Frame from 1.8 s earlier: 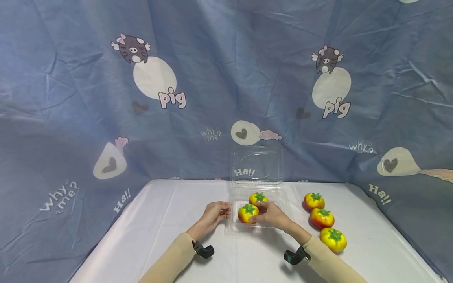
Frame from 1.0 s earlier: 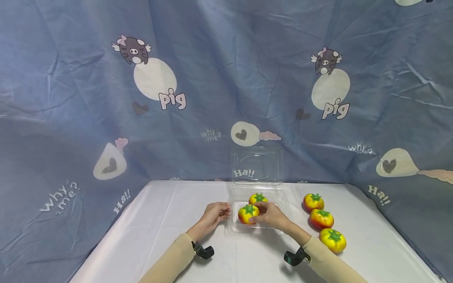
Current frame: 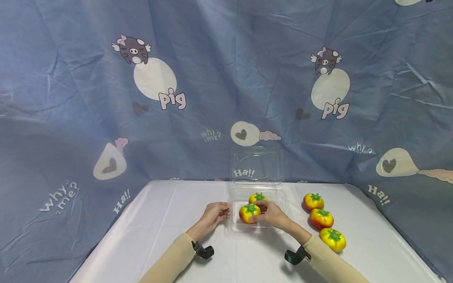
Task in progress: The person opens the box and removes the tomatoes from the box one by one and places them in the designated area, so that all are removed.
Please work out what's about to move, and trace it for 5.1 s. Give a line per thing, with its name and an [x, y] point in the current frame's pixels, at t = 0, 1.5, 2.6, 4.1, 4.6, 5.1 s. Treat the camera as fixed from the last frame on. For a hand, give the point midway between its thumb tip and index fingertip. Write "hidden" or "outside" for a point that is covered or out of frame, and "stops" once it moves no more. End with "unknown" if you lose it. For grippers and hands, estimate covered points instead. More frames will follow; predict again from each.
yellow-red tomato: [250, 213] [261, 210] [277, 213] [308, 247] [328, 259] [339, 265]
right hand: [247, 211] [259, 207] [274, 211] [306, 244] [325, 256] [335, 262]

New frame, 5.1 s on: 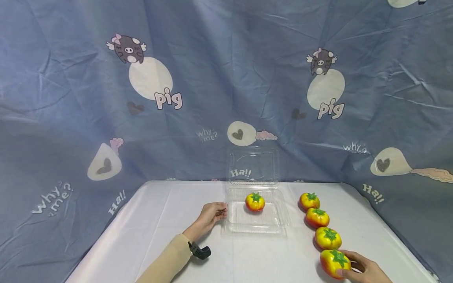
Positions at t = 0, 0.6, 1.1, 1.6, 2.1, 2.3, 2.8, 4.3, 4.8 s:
right hand: [331, 261] [333, 261] [333, 260] [333, 259] [338, 249] [340, 247] [342, 238] [293, 208] [285, 202]

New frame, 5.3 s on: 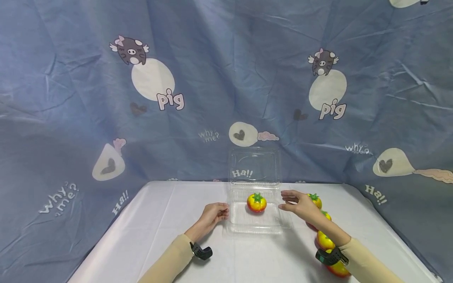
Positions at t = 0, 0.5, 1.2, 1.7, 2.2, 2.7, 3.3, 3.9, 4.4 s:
right hand: [275, 199] [266, 197] [259, 198] [257, 200] [256, 200] [254, 202] stops

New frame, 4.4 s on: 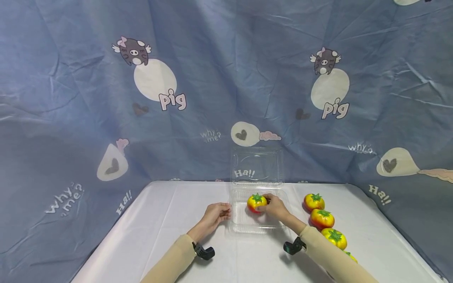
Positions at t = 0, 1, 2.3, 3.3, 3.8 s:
yellow-red tomato: [257, 204] [262, 205] [275, 215] [284, 244] [290, 258]
right hand: [255, 203] [260, 204] [273, 213] [281, 242] [287, 255]

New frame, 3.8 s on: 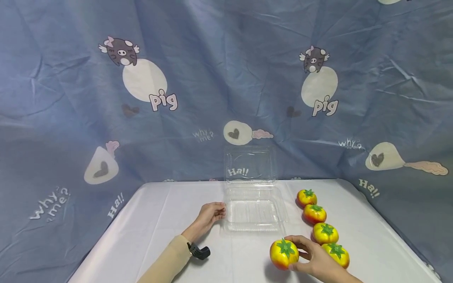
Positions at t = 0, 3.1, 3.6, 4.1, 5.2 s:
yellow-red tomato: [284, 254] hidden hidden [328, 268] [339, 199]

